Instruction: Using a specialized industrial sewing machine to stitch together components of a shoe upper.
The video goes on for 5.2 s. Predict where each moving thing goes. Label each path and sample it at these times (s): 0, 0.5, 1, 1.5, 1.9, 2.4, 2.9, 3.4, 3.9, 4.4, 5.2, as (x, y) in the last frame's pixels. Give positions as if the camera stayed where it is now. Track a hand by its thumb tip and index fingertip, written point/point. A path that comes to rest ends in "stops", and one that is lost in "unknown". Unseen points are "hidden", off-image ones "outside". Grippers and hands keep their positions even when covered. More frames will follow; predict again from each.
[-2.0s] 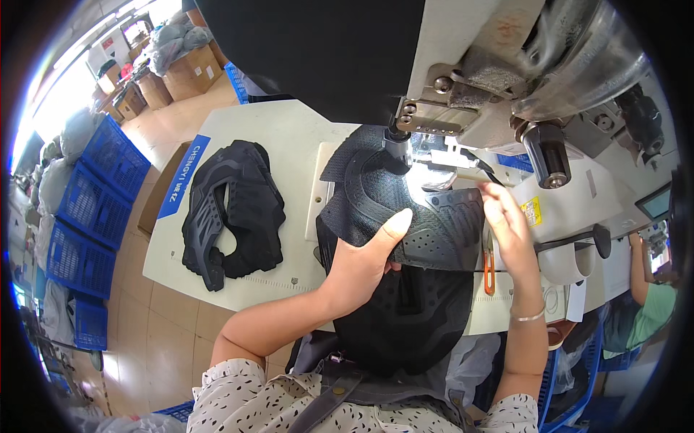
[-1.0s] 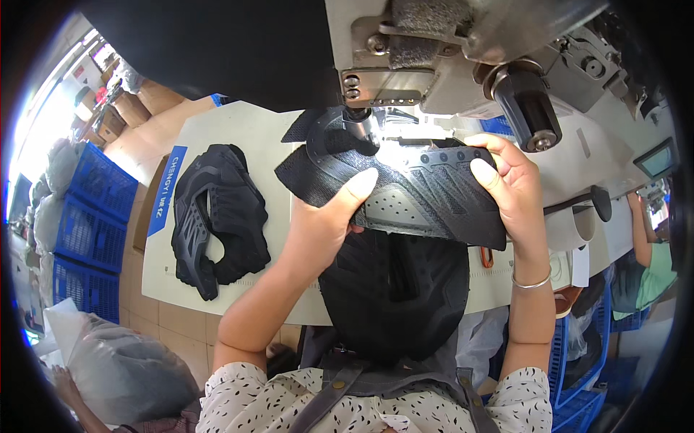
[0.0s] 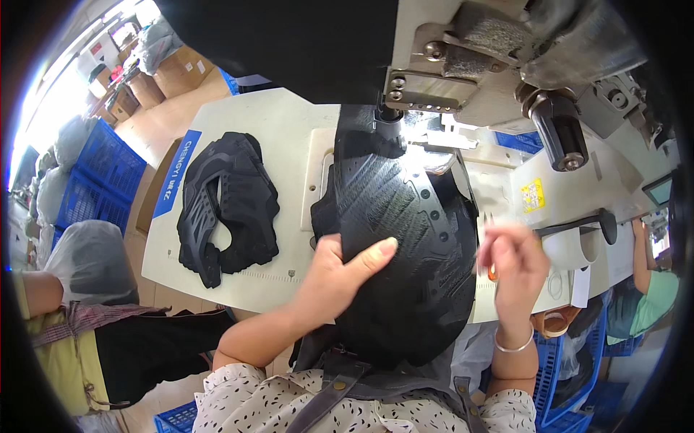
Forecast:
black shoe upper: (390, 200) (390, 186) (398, 181) (403, 152) (350, 127) (246, 197) (230, 199) stops
black shoe upper: (401, 330) (401, 330) (401, 330) (401, 330) (401, 330) (401, 330) (401, 330) (401, 330) (401, 330) (404, 272) (409, 284)
left hand: (391, 241)/(400, 239) (353, 226)/(362, 225) (345, 206)/(346, 208) (348, 159)/(348, 159) (336, 99)/(335, 84) (227, 186)/(216, 153) (190, 213)/(186, 192) (375, 302)/(351, 234) (373, 301)/(348, 235) (362, 294)/(347, 235) (341, 294)/(366, 283)
right hand: (494, 245)/(501, 200) (514, 204)/(506, 182) (505, 224)/(501, 203) (500, 184)/(492, 165) (479, 142)/(473, 134) (483, 221)/(474, 206) (460, 259)/(475, 222) (461, 267)/(487, 225) (463, 248)/(495, 209) (459, 208)/(464, 193) (483, 243)/(469, 228)

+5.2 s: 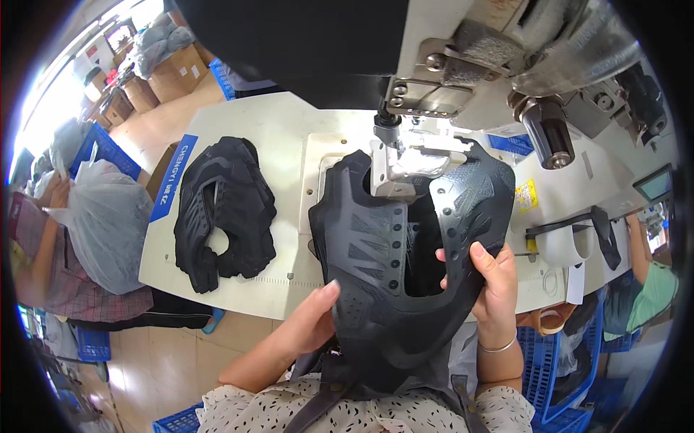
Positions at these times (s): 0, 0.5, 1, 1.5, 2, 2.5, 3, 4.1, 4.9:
black shoe upper: (409, 281) (409, 242) (413, 238) (416, 235) (418, 196) (426, 184) (409, 189) (412, 190) (412, 201)
left hand: (341, 293)/(365, 283) (355, 234)/(365, 193) (358, 226)/(365, 182) (387, 239)/(395, 245) (381, 185)/(390, 190) (372, 153)/(380, 150) (405, 231)/(416, 224) (390, 178)/(393, 179) (387, 188)/(394, 205)
right hand: (479, 241)/(465, 227) (485, 208)/(468, 193) (478, 231)/(474, 199) (478, 245)/(479, 219) (475, 201)/(471, 185) (455, 201)/(447, 197) (424, 236)/(413, 233) (491, 178)/(486, 155) (486, 215)/(484, 187)

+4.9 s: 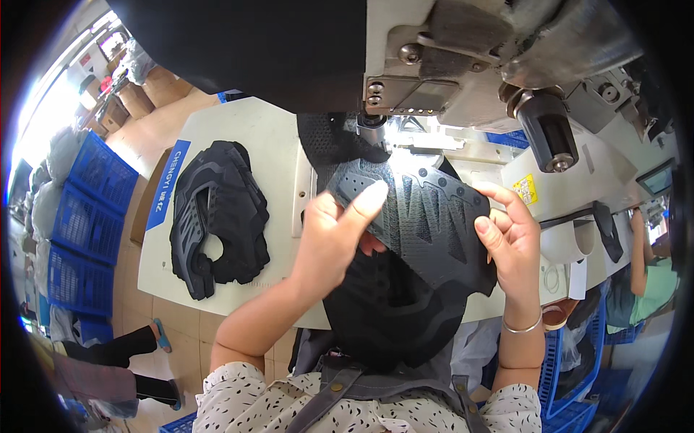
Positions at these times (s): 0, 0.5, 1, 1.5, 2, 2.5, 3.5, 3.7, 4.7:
black shoe upper: (401, 206) (374, 213) (387, 205) (392, 196) (397, 160) (218, 189) (184, 125) stops
black shoe upper: (393, 309) (393, 309) (393, 309) (393, 309) (393, 309) (393, 309) (393, 309) (354, 273) (348, 296)
left hand: (376, 191)/(385, 208) (371, 239)/(379, 233) (343, 238)/(352, 232) (337, 212)/(339, 221) (335, 166)/(340, 168) (215, 166)/(223, 169) (290, 259)/(280, 238) (359, 285)/(340, 241) (352, 296)/(337, 303)
right hand: (481, 216)/(479, 186) (470, 161)/(473, 147) (508, 220)/(501, 195) (493, 203)/(489, 182) (485, 166)/(477, 147) (451, 138)/(445, 121) (462, 221)/(471, 193) (467, 211)/(467, 192) (479, 266)/(481, 237)

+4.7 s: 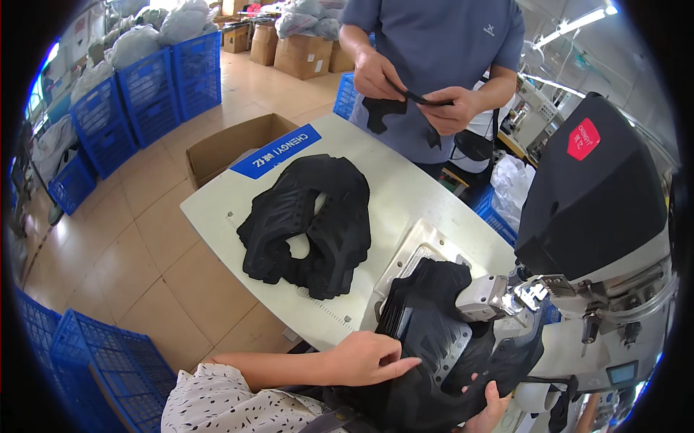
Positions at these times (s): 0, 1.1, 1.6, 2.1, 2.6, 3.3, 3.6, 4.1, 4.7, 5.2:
black shoe upper: (461, 363) (475, 337) (482, 324) (493, 334) (491, 340) (490, 339) (488, 335) (488, 334) (501, 322) (507, 317)
left hand: (410, 362)/(389, 360) (471, 302)/(486, 299) (468, 301)/(477, 295) (482, 309)/(490, 300) (476, 319)/(485, 310) (477, 319)/(485, 311) (471, 322)/(465, 325) (478, 327)/(469, 334) (484, 303)/(481, 309) (490, 285)/(491, 284)
right hand: (492, 382)/(499, 365) (515, 349)/(511, 332) (502, 360)/(506, 340) (509, 369)/(516, 349) (504, 378)/(514, 358) (500, 376)/(510, 358) (498, 373)/(508, 355) (501, 369)/(506, 353) (511, 349)/(518, 335) (515, 336)/(517, 325)

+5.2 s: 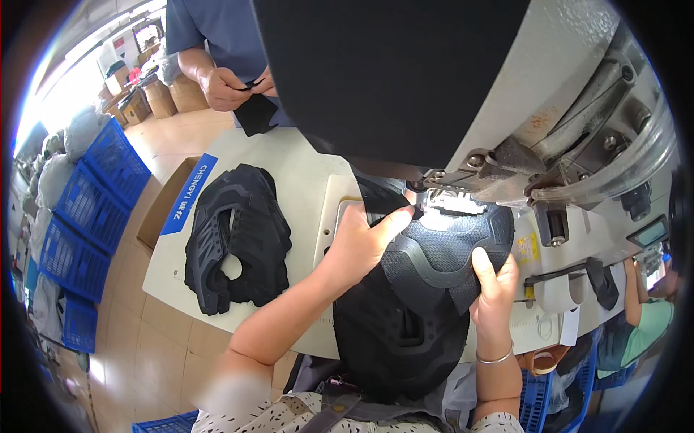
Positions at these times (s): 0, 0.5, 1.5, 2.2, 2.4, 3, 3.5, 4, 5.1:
black shoe upper: (442, 240) (442, 242) (434, 243) (436, 247) (430, 245) (428, 246) (416, 241) (422, 241) (422, 249)
left hand: (406, 212)/(409, 210) (404, 211)/(408, 206) (418, 283)/(422, 278) (424, 273)/(423, 266) (420, 272)/(424, 271) (401, 254)/(406, 254) (427, 251)/(425, 264) (431, 246)/(426, 258) (406, 222)/(410, 244)
right hand: (479, 252)/(477, 237) (473, 251)/(474, 240) (451, 271)/(450, 255) (483, 265)/(472, 257) (483, 266)/(471, 260) (465, 282)/(453, 276) (492, 326)/(470, 329) (494, 225)/(492, 215) (488, 266)/(485, 248)

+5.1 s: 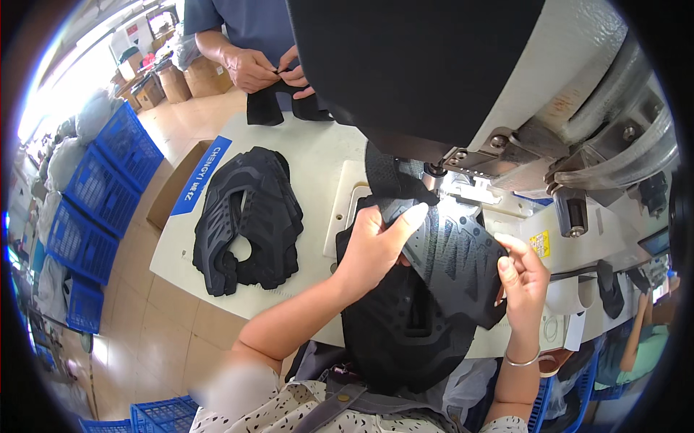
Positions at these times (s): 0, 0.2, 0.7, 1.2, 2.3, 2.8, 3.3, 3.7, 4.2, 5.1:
black shoe upper: (436, 238) (434, 243) (434, 240) (447, 242) (437, 253) (436, 254) (437, 225) (438, 204) (377, 153) (250, 221)
left hand: (422, 209)/(424, 232) (434, 252)/(434, 257) (446, 272)/(441, 283) (443, 271)/(437, 279) (381, 256)/(383, 254) (381, 267)/(378, 267) (390, 215)/(386, 215) (387, 195)/(386, 188) (372, 133)/(379, 114) (220, 211)/(210, 198)
right hand: (501, 259)/(498, 241) (494, 275)/(492, 250) (491, 204)/(492, 186) (525, 229)/(517, 208) (499, 291)/(508, 264) (508, 281)/(509, 260) (511, 243)/(507, 227) (506, 229)/(501, 213) (507, 183)/(502, 176) (502, 295)/(504, 282)

